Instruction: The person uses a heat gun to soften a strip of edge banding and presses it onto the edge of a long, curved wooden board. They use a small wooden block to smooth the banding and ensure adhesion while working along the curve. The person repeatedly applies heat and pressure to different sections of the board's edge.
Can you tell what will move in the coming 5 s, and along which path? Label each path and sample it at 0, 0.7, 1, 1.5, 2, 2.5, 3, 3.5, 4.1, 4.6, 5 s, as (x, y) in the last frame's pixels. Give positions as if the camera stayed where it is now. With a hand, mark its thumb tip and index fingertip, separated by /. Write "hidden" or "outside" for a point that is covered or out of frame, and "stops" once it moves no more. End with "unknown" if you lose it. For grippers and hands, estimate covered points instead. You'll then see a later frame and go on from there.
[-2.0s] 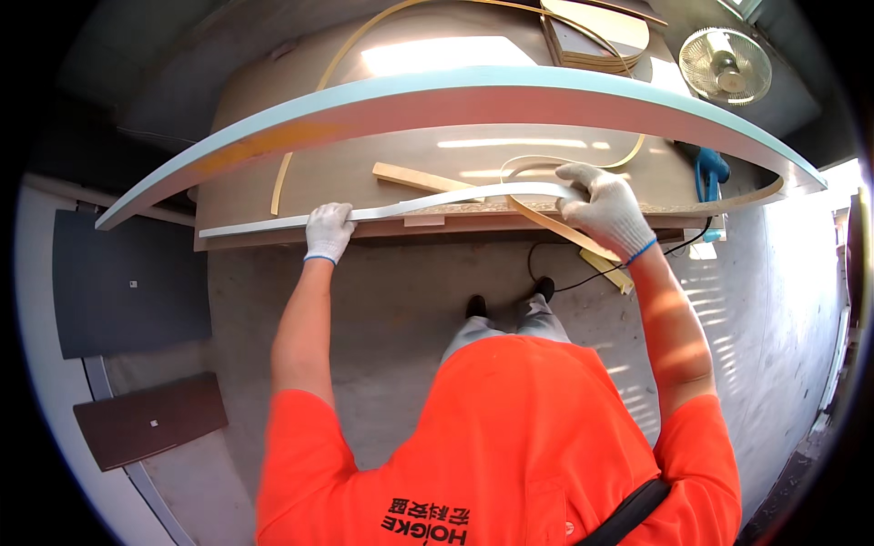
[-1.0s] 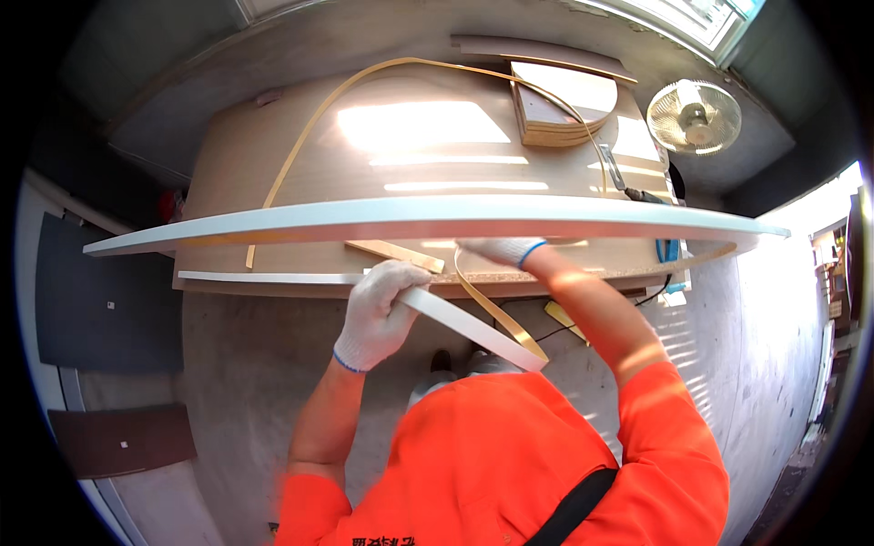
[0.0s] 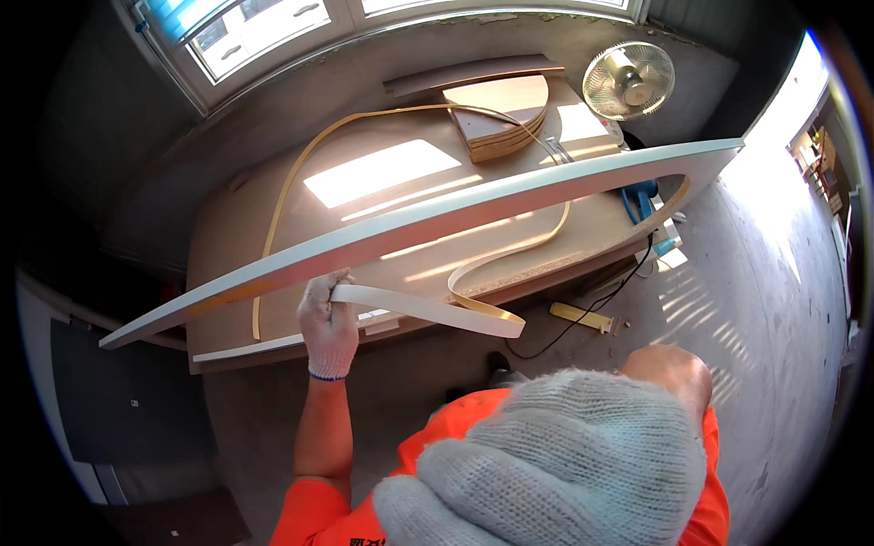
long white edge banding strip with tan backing: (444, 314) (414, 286) (416, 275) (506, 113) (428, 126) (376, 217) (302, 221) (281, 188) (265, 181) (268, 232) (259, 203)
blue heat gun: (639, 192) (639, 192) (639, 192) (639, 192) (639, 192) (639, 192) (684, 220) (613, 341) (423, 323) (402, 306) (381, 287)
left hand: (340, 286)/(346, 271) (284, 283)/(292, 280) (292, 288)/(298, 281) (449, 237)/(419, 209) (317, 214)/(328, 214) (266, 264)/(265, 259) (221, 271)/(229, 260) (214, 255)/(226, 246) (210, 261)/(236, 256) (226, 269)/(237, 268) (222, 278)/(232, 271)
right hand: (417, 470)/(415, 450) (526, 285)/(488, 318) (481, 234)/(464, 241) (548, 44)/(541, 37) (540, 224)/(534, 224) (653, 219)/(667, 214) (669, 244)/(673, 250) (601, 387)/(605, 380) (480, 342)/(497, 341) (453, 330)/(471, 318) (428, 310)/(446, 291)

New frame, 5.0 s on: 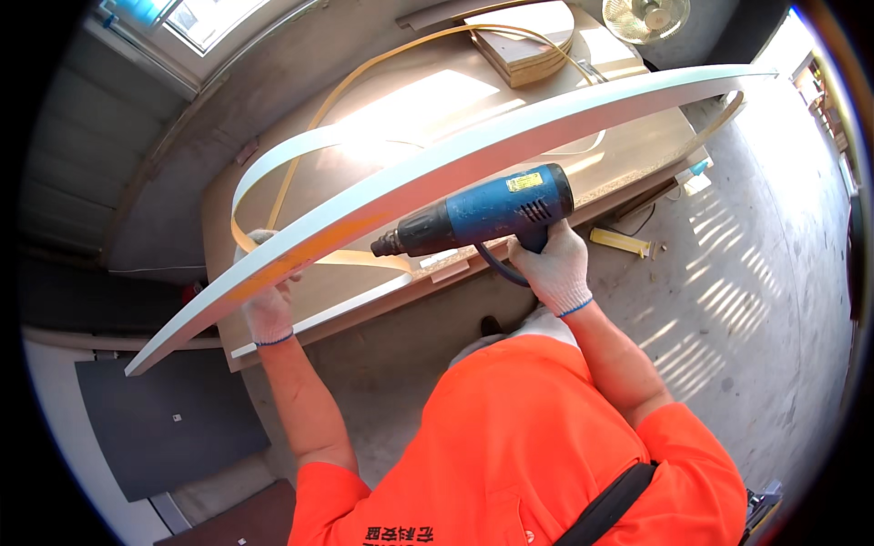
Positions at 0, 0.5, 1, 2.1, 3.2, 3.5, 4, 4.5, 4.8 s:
blue heat gun: (488, 212) (499, 239) (499, 251) (483, 209) (486, 214) (491, 218) (480, 199) (490, 216) (489, 225)
left hand: (259, 248)/(269, 238) (248, 252)/(253, 232) (248, 251)/(252, 229) (241, 259)/(249, 245) (251, 256)/(253, 243) (251, 252)/(251, 241) (259, 256)/(250, 240) (252, 256)/(254, 244) (249, 258)/(248, 242)
right hand: (517, 240)/(530, 216) (524, 268)/(534, 251) (518, 283)/(534, 272) (513, 241)/(519, 228) (512, 244)/(521, 225) (516, 245)/(522, 229) (508, 231)/(517, 210) (515, 246)/(523, 227) (512, 253)/(520, 233)

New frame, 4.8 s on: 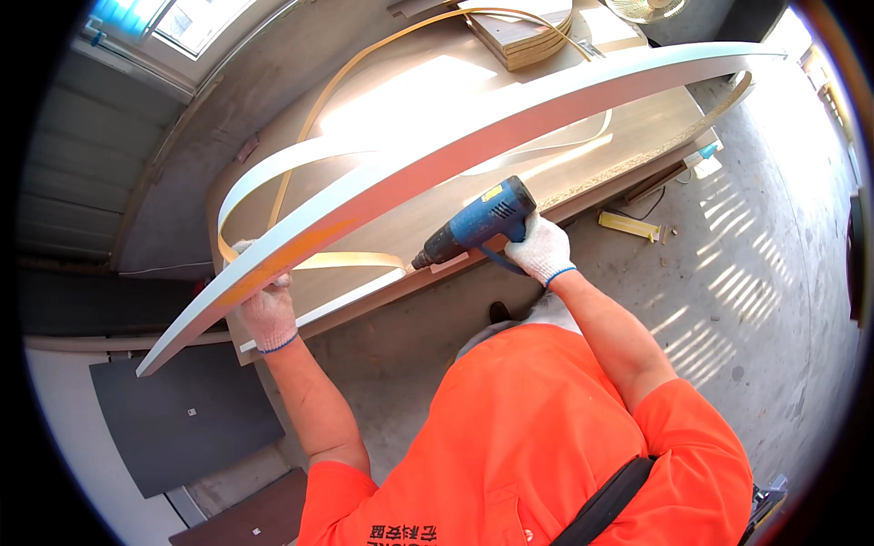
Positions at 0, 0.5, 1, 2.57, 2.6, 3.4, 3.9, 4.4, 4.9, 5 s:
blue heat gun: (482, 218) (477, 210) (454, 196) (473, 207) (474, 208) (476, 210) (458, 199) (482, 215) (485, 222) (485, 223)
right hand: (513, 243)/(520, 222) (508, 241)/(520, 220) (492, 227)/(501, 200) (507, 235)/(517, 210) (507, 235)/(518, 211) (508, 239)/(522, 215) (494, 229)/(504, 200) (512, 242)/(524, 219) (512, 249)/(525, 231) (510, 250)/(523, 232)

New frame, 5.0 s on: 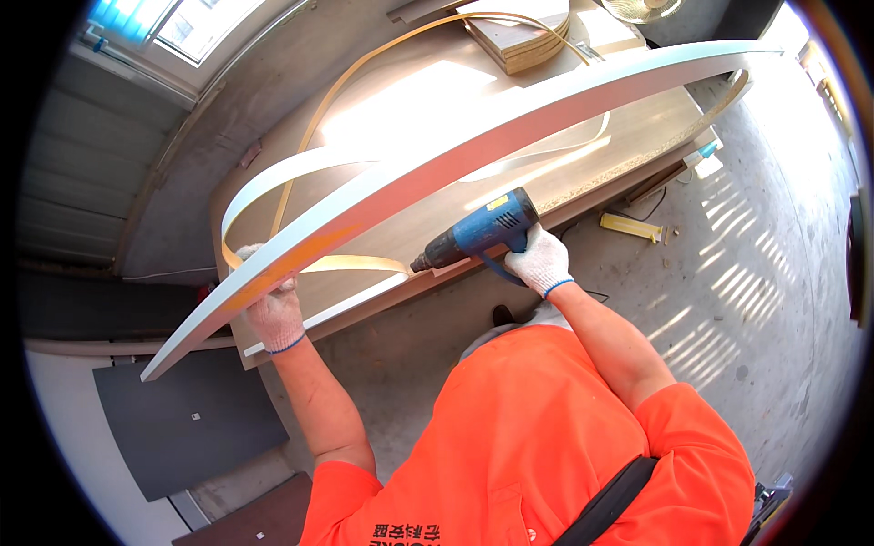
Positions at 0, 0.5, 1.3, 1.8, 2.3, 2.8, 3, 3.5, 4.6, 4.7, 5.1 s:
blue heat gun: (486, 227) (482, 216) (459, 203) (478, 215) (483, 224) (479, 220) (477, 213) (454, 201) (481, 221) stops
right hand: (512, 253)/(525, 235) (512, 245)/(524, 223) (496, 232)/(506, 202) (512, 244)/(522, 218) (514, 249)/(521, 225) (510, 248)/(520, 226) (509, 242)/(519, 220) (492, 227)/(501, 202) (510, 246)/(519, 223) stops

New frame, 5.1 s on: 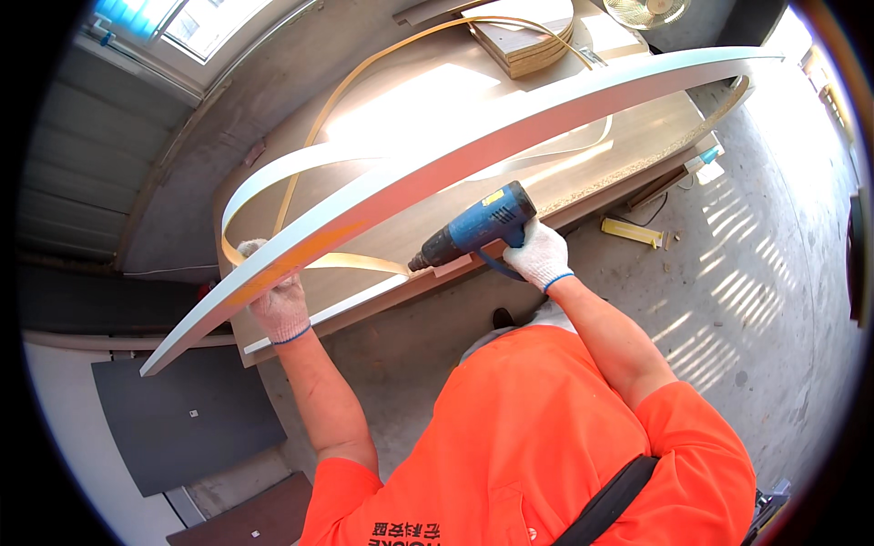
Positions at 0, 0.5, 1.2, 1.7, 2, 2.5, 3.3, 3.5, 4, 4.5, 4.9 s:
blue heat gun: (482, 222) (463, 206) (476, 218) (482, 225) (479, 223) (458, 206) (452, 204) (459, 206) (482, 225) stops
right hand: (512, 248)/(520, 227) (498, 237)/(510, 210) (508, 245)/(518, 221) (511, 249)/(519, 226) (510, 249)/(518, 227) (494, 235)/(504, 206) (490, 230)/(499, 202) (497, 235)/(505, 205) (512, 249)/(520, 225) stops

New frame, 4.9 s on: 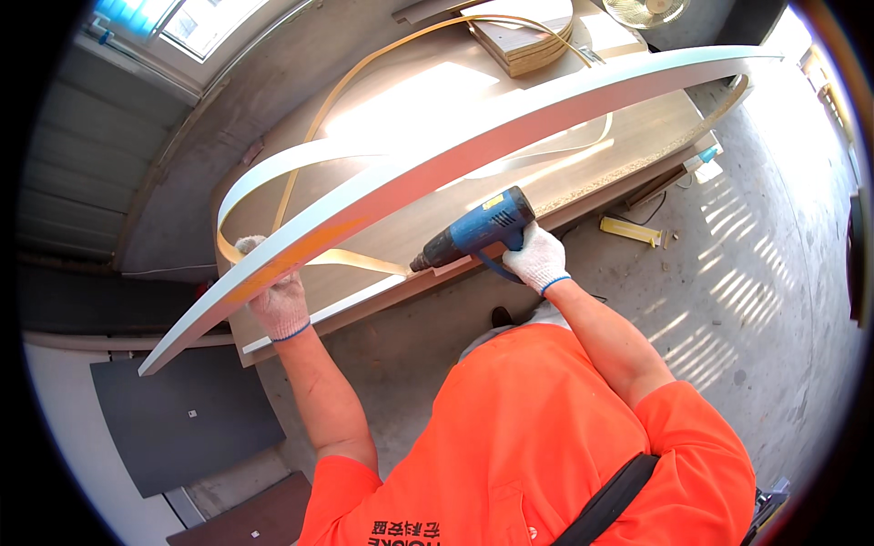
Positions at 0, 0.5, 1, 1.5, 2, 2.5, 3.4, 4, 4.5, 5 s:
long white edge banding strip with tan backing: (280, 162) (284, 168) (284, 167) (283, 166) (282, 172) (282, 169) (281, 163) (282, 163) (292, 165) (352, 172)
blue heat gun: (482, 227) (476, 217) (462, 200) (459, 200) (461, 199) (482, 220) (463, 199) (478, 222) (489, 224) (634, 114)
left hand: (255, 269)/(244, 242) (254, 274)/(245, 243) (257, 269)/(248, 240) (258, 269)/(250, 239) (259, 268)/(252, 238) (258, 264)/(249, 237) (260, 263)/(249, 237) (261, 263)/(249, 236) (262, 259)/(248, 237) (265, 249)/(273, 233)
right hand: (510, 252)/(519, 230) (509, 246)/(519, 223) (500, 231)/(510, 202) (499, 223)/(507, 196) (502, 227)/(510, 199) (513, 245)/(522, 221) (498, 232)/(507, 207) (508, 245)/(517, 222) (508, 252)/(521, 229) (637, 152)/(639, 157)

